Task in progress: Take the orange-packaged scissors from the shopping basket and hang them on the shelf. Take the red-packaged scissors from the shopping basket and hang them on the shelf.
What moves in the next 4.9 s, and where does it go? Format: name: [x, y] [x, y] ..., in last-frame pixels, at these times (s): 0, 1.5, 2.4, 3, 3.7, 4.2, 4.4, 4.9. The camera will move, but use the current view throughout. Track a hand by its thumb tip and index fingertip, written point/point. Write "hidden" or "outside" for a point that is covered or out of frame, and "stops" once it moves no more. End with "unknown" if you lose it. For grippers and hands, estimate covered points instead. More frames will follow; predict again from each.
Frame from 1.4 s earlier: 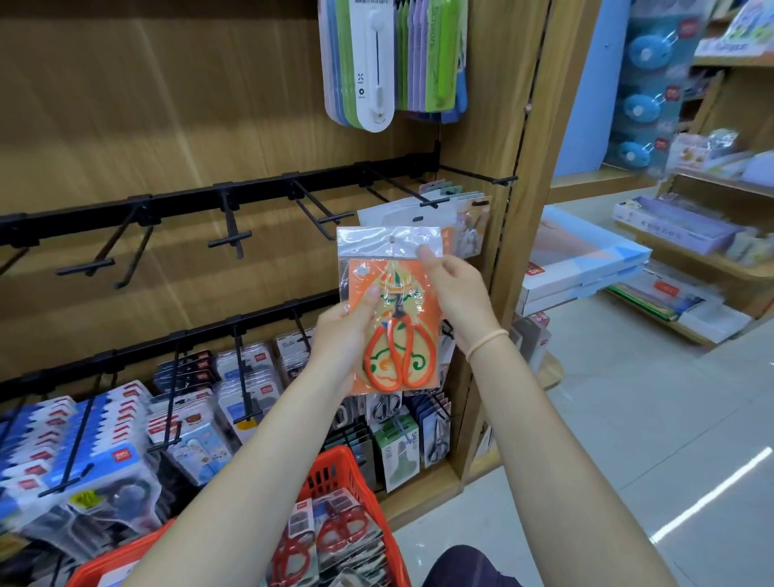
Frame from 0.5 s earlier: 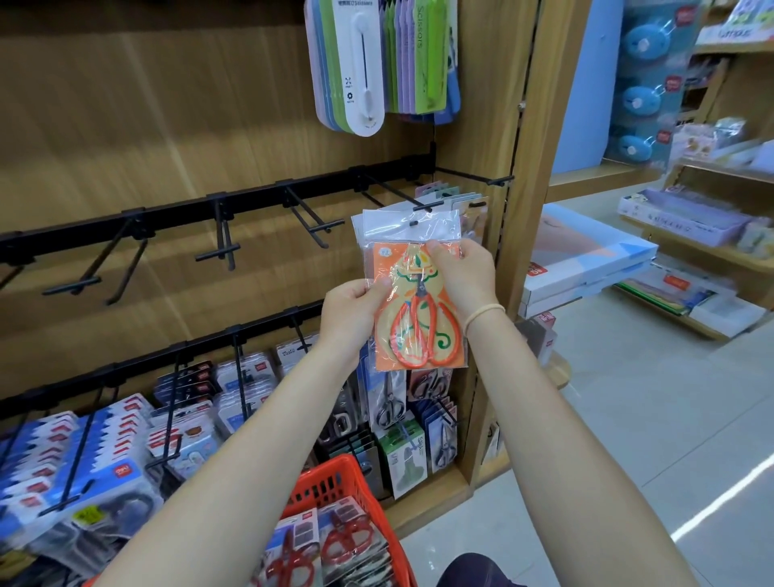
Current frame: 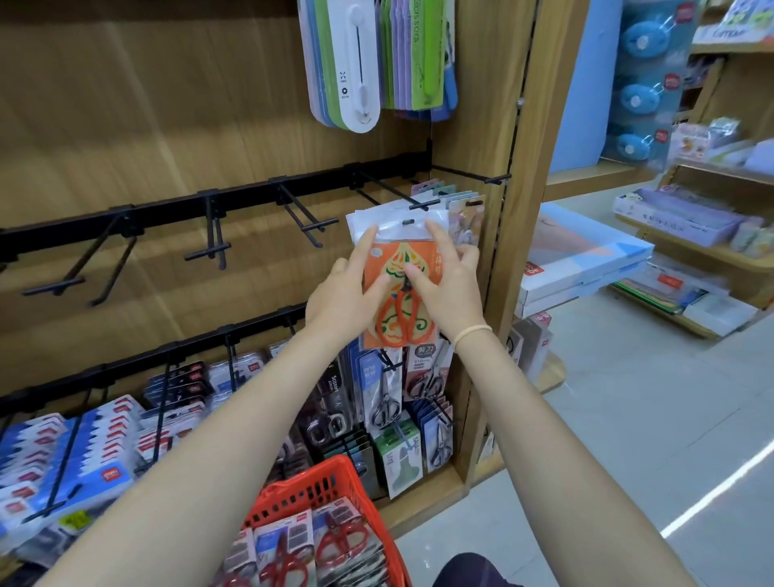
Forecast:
orange-packaged scissors: [400, 281] [415, 266] stops
left hand: [389, 267]/[371, 218] outside outside/[193, 585] outside outside outside outside outside
right hand: [410, 262]/[431, 221] outside/[222, 584] outside/[262, 534] outside/[245, 585] outside/[262, 566] outside/[239, 575] outside/[233, 567] outside/[226, 547]

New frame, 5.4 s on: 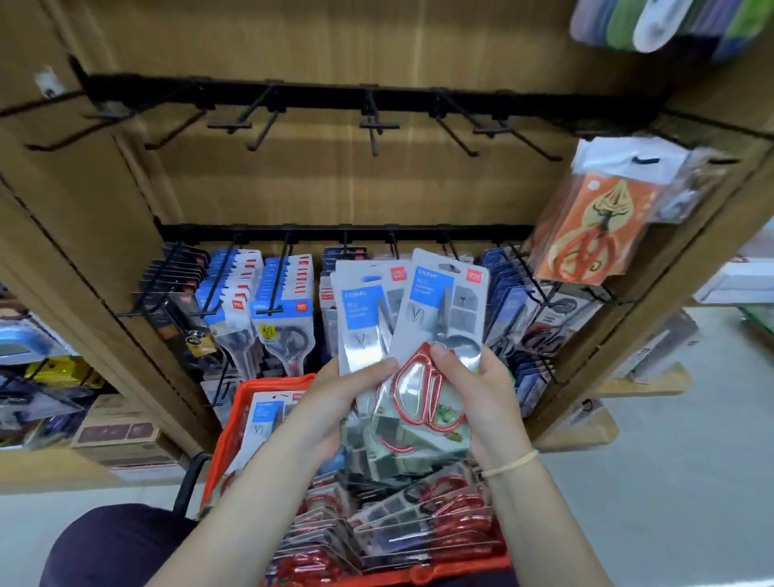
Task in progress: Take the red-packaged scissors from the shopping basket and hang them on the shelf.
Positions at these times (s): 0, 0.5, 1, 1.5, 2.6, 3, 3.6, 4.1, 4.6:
red-handled scissors pack: [435, 345] [523, 313] [554, 234] [546, 237] [551, 180] [551, 180] [551, 180] hidden hidden
red-handled scissors pack: [370, 351] [419, 316] [451, 306] [462, 300] [530, 274] [556, 240] [531, 231] [537, 209] hidden
red-handled scissors pack: [364, 307] [398, 224] [430, 203] [437, 199] [439, 288] [440, 283] [424, 300] [439, 289] [539, 253]
left hand: [407, 367]/[392, 346] [421, 319]/[412, 302] [449, 301]/[440, 283] [453, 297]/[444, 276] [465, 304]/[448, 292] [452, 294]/[440, 282] [419, 291]/[420, 286] [443, 304]/[422, 284] [437, 293]/[432, 277]
right hand: [430, 349]/[434, 333] [534, 311]/[521, 294] [563, 234]/[553, 222] [551, 235]/[544, 235] [531, 297]/[523, 314] [557, 266]/[551, 278] [519, 300]/[539, 308] [457, 316]/[465, 325] [549, 291]/[544, 299]

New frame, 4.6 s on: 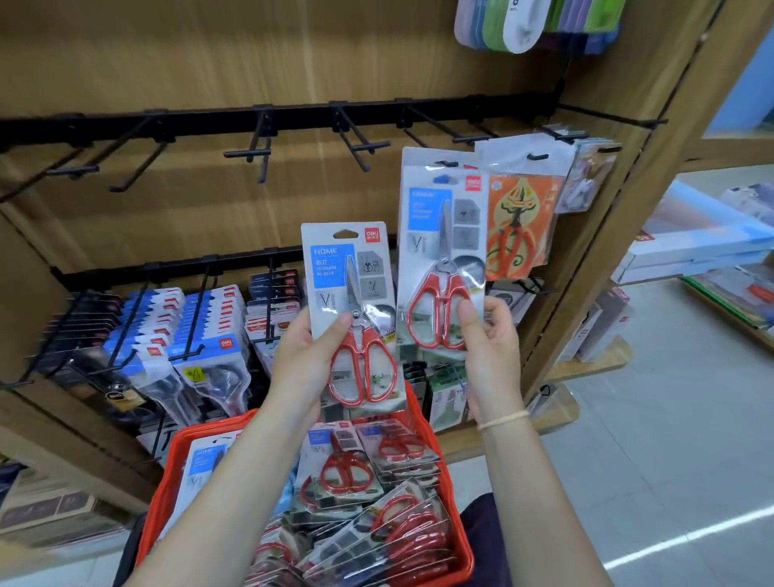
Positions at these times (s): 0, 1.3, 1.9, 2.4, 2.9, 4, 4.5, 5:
red-handled scissors pack: [443, 260] [442, 160] hidden hidden hidden hidden hidden hidden
red-handled scissors pack: [356, 317] [441, 266] [441, 245] [431, 230] [433, 222] stops
red-handled scissors pack: [203, 472] [203, 472] [203, 472] [203, 472] [203, 472] [153, 492] [270, 461] [287, 470]
red-handled scissors pack: hidden hidden hidden hidden hidden hidden [222, 497] [245, 474]
left hand: [350, 313]/[346, 296] [433, 284]/[428, 272] [422, 279]/[402, 233] [416, 267]/[408, 231] [285, 408]/[286, 392] [177, 523]/[185, 486] [224, 500]/[238, 480] [273, 470]/[285, 454]
right hand: [460, 297]/[458, 305] [455, 294]/[447, 301] [464, 281]/[490, 245] [448, 270]/[458, 235] [346, 399]/[343, 402] [195, 504]/[227, 460] [312, 463]/[313, 461] [323, 472]/[317, 473]

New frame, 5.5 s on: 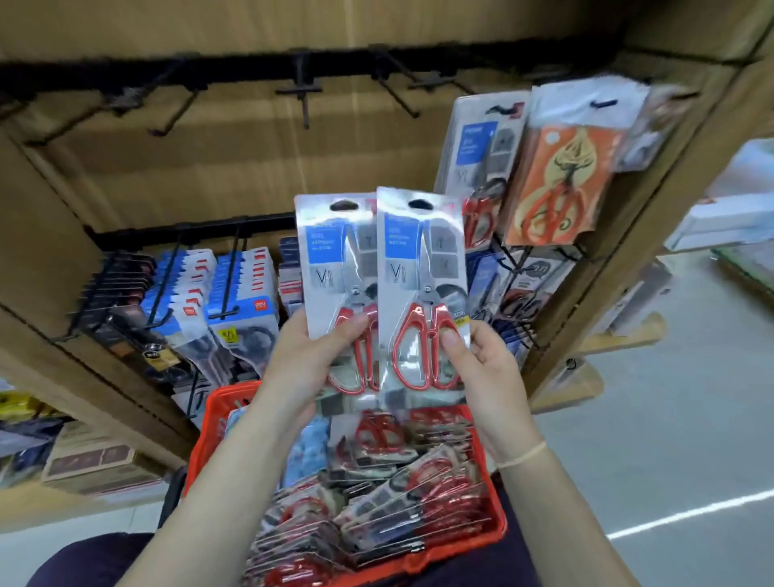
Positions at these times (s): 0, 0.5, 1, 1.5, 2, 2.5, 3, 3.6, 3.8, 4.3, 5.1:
red-handled scissors pack: [423, 297] [511, 204] [503, 188] [542, 101] hidden hidden hidden hidden hidden hidden hidden
red-handled scissors pack: [340, 297] [382, 240] [432, 260] [480, 216] [501, 205] [486, 191] stops
stack of red-handled scissors packs: [375, 436] [375, 436] [375, 436] [375, 436] [375, 436] [375, 436] [375, 436] [364, 422] [362, 420] [363, 421] [368, 413]
left hand: [372, 320]/[358, 298] [400, 244]/[388, 222] [442, 265]/[436, 244] [489, 240]/[484, 220] [481, 236]/[475, 222] [465, 242]/[461, 198] [446, 265]/[438, 226] [348, 429]/[330, 407] [357, 430]/[330, 399] [364, 446]/[333, 392] [365, 424]/[361, 415]
right hand: [445, 323]/[438, 336] [525, 237]/[523, 242] [517, 245]/[517, 262] [521, 250]/[498, 271] [523, 238]/[512, 243] [508, 244]/[516, 207] [489, 267]/[504, 232] [364, 422]/[378, 402] [364, 425]/[376, 404] [364, 430]/[377, 403] [372, 419]/[377, 391]

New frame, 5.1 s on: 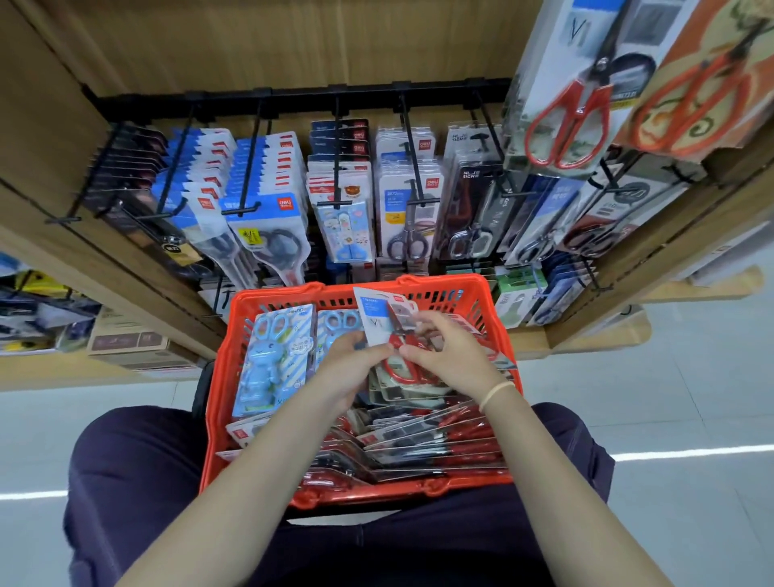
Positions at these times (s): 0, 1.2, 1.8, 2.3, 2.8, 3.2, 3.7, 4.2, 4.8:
red-handled scissors pack: [474, 339] [444, 346] [424, 348] [423, 349] [422, 348] [418, 342] [421, 340] [413, 345] [416, 347]
stack of red-handled scissors packs: [397, 341] [379, 344] [353, 347] [343, 346] [340, 346] [336, 348] [324, 349] [325, 353] [311, 352]
left hand: [392, 352]/[389, 342] [377, 349]/[368, 323] [355, 353]/[346, 322] [348, 351]/[338, 320] [345, 352]/[335, 321] [342, 353]/[333, 323] [330, 350]/[320, 322] [331, 354]/[320, 325] [317, 353]/[308, 328]
right hand: [401, 349]/[409, 319] [455, 356]/[455, 356] [414, 363]/[429, 318] [400, 351]/[457, 320] [401, 353]/[460, 319] [400, 347]/[436, 319] [429, 341]/[447, 300] [417, 352]/[429, 315] [428, 363]/[421, 305]

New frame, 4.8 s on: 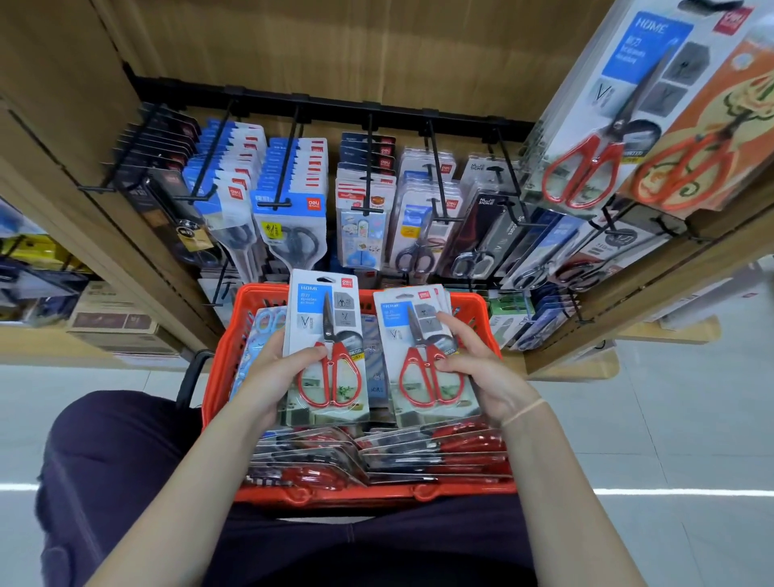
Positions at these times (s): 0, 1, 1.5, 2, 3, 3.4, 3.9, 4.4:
red-handled scissors pack: [423, 353] [380, 363] [373, 366] [534, 369] outside outside stops
red-handled scissors pack: hidden [328, 337] [320, 343] [393, 340] [489, 212] [483, 217] [509, 212] [578, 191]
stack of red-handled scissors packs: [327, 347] [307, 369] [324, 421] [386, 425] [501, 177] [496, 190] [485, 242] [495, 207]
left hand: [328, 350]/[318, 325] [323, 353]/[317, 326] [375, 371]/[360, 337] [438, 361]/[400, 299] [534, 214]/[497, 175] [532, 219]/[486, 175] [549, 216]/[512, 183] [569, 231]/[516, 189]
right hand: [433, 370]/[431, 315] [398, 373]/[384, 336] [380, 358]/[392, 334] [494, 341]/[487, 309] [687, 156]/[642, 201] [612, 216]/[629, 222] [565, 222]/[546, 252] [632, 215]/[592, 244]

